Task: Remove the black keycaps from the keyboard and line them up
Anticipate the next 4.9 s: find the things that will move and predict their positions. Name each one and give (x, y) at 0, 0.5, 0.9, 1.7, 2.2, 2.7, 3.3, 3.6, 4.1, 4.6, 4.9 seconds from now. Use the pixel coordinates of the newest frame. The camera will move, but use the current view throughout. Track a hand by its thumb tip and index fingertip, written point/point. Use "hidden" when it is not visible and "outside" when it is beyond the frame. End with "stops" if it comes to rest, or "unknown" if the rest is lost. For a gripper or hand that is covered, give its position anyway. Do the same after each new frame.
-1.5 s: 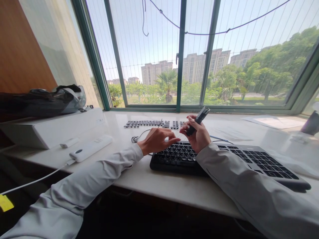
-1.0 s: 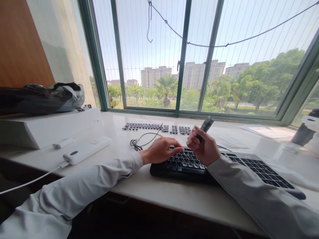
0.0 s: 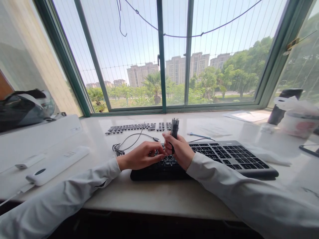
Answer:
black keycap puller: (174, 134) (171, 132) (169, 133) (172, 138) (175, 139) (175, 140) (180, 131) (189, 124) (173, 130) stops
black keycap: hidden hidden hidden hidden hidden hidden hidden (165, 148) (158, 138) stops
left hand: (166, 157)/(163, 159) (165, 156)/(163, 157) (164, 156)/(163, 157) (164, 163)/(164, 165) (164, 163)/(165, 166) (164, 161)/(166, 165) (165, 163)/(167, 162) (164, 152)/(164, 148) (159, 141)/(159, 138) stops
right hand: (162, 132)/(169, 140) (158, 133)/(167, 141) (156, 133)/(165, 141) (159, 137)/(167, 149) (161, 137)/(167, 150) (162, 138)/(169, 152) (165, 130)/(174, 142) (175, 120)/(182, 130) (158, 135)/(160, 140) (159, 136)/(159, 138) (158, 138)/(159, 142)

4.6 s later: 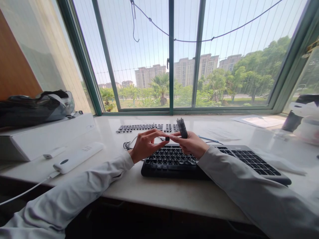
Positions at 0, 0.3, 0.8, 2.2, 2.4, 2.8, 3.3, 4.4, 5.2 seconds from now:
black keycap puller: (183, 131) (182, 132) (185, 129) (185, 131) (186, 131) (186, 131) (188, 128) (194, 124) (199, 124)
black keycap: (167, 139) (167, 138) (153, 124) hidden hidden hidden hidden hidden hidden
left hand: (168, 142)/(168, 137) (168, 142)/(167, 137) (153, 127)/(153, 124) (130, 131)/(133, 131) (128, 131)/(133, 131) (128, 131)/(134, 130) (128, 130)/(134, 128) (134, 125)/(136, 121) (174, 130)/(170, 139)
right hand: (168, 136)/(168, 138) (167, 138)/(168, 142) (170, 134)/(173, 137) (173, 127)/(173, 136) (173, 127)/(173, 137) (174, 127)/(173, 137) (176, 125)/(178, 133) (182, 121)/(186, 128) (190, 116)/(189, 129)

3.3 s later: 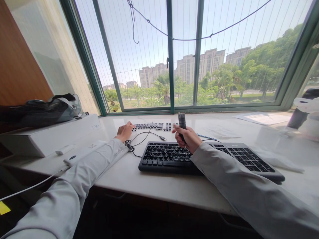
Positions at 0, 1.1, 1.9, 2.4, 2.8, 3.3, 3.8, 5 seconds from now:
black keycap puller: (182, 126) (189, 123) (193, 123) (186, 129) (184, 131) (180, 132) (178, 132) (181, 138)
left hand: (129, 129)/(135, 128) (135, 124)/(137, 120) (170, 129)/(167, 137) (175, 150)/(175, 151) (177, 155)/(177, 156) (172, 157)/(170, 158) (174, 158)/(172, 157) (175, 159)/(171, 157)
right hand: (170, 124)/(173, 132) (177, 120)/(182, 127) (183, 115)/(183, 128) (173, 126)/(182, 136) (171, 128)/(179, 138) (169, 131)/(176, 141) (168, 131)/(174, 140) (167, 137)/(175, 148)

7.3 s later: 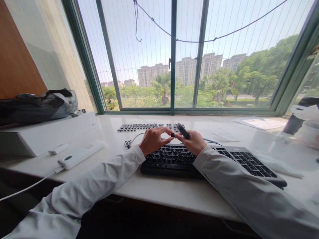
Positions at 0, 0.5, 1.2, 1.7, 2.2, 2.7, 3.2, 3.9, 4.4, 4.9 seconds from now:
black keycap puller: (184, 133) (183, 132) (183, 134) (182, 134) (182, 134) (184, 133) (183, 133) (187, 130) (195, 124) (197, 134)
black keycap: (172, 135) (138, 123) hidden hidden hidden hidden hidden hidden hidden hidden
left hand: (173, 137)/(172, 133) (138, 123)/(139, 122) (138, 131)/(138, 131) (138, 131)/(138, 131) (137, 124)/(137, 125) (135, 127)/(137, 128) (133, 132)/(138, 130) (145, 120)/(147, 117) (171, 138)/(169, 142) (182, 155)/(182, 155)
right hand: (176, 135)/(175, 138) (177, 135)/(175, 139) (176, 136)/(175, 140) (175, 137)/(175, 141) (176, 135)/(175, 140) (176, 134)/(175, 139) (175, 135)/(174, 140) (178, 129)/(178, 137) (183, 122)/(185, 132) (182, 132)/(188, 142)

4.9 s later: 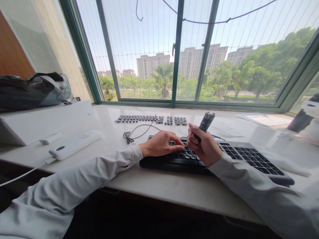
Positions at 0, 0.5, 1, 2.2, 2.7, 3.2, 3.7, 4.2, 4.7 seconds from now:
black keycap puller: (203, 127) (200, 128) (200, 128) (197, 131) (198, 132) (197, 132) (196, 132) (198, 132) (198, 130)
left hand: (184, 149)/(184, 149) (187, 153)/(185, 154) (185, 152)/(183, 153) (184, 159)/(185, 157) (189, 160)/(186, 156) (188, 161)/(187, 155) (188, 161)/(186, 156) stops
right hand: (187, 123)/(193, 135) (184, 125)/(192, 137) (184, 125)/(191, 137) (184, 129)/(188, 140) (184, 129)/(188, 141) (182, 131)/(187, 141) (183, 130)/(187, 140) stops

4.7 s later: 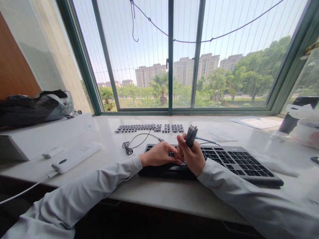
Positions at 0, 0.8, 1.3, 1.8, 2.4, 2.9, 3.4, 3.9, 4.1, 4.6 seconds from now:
black keycap puller: (190, 138) (192, 136) (188, 136) (188, 135) (184, 134) (188, 137) (187, 141) (188, 143) (196, 143) (205, 133)
left hand: (183, 165)/(181, 163) (184, 161)/(181, 160) (180, 160)/(181, 161) (181, 159)/(180, 161) (180, 158)/(180, 159) (183, 164)/(180, 162) (183, 164)/(181, 163) (183, 163)/(178, 163) (183, 159)/(179, 159) (181, 155)/(179, 151)
right hand: (178, 137)/(182, 147) (178, 134)/(185, 144) (176, 136)/(181, 145) (176, 135)/(180, 144) (174, 134)/(177, 143) (176, 135)/(180, 146) (175, 138)/(180, 148) (175, 140)/(181, 150) (178, 139)/(183, 149) (186, 128)/(193, 140)

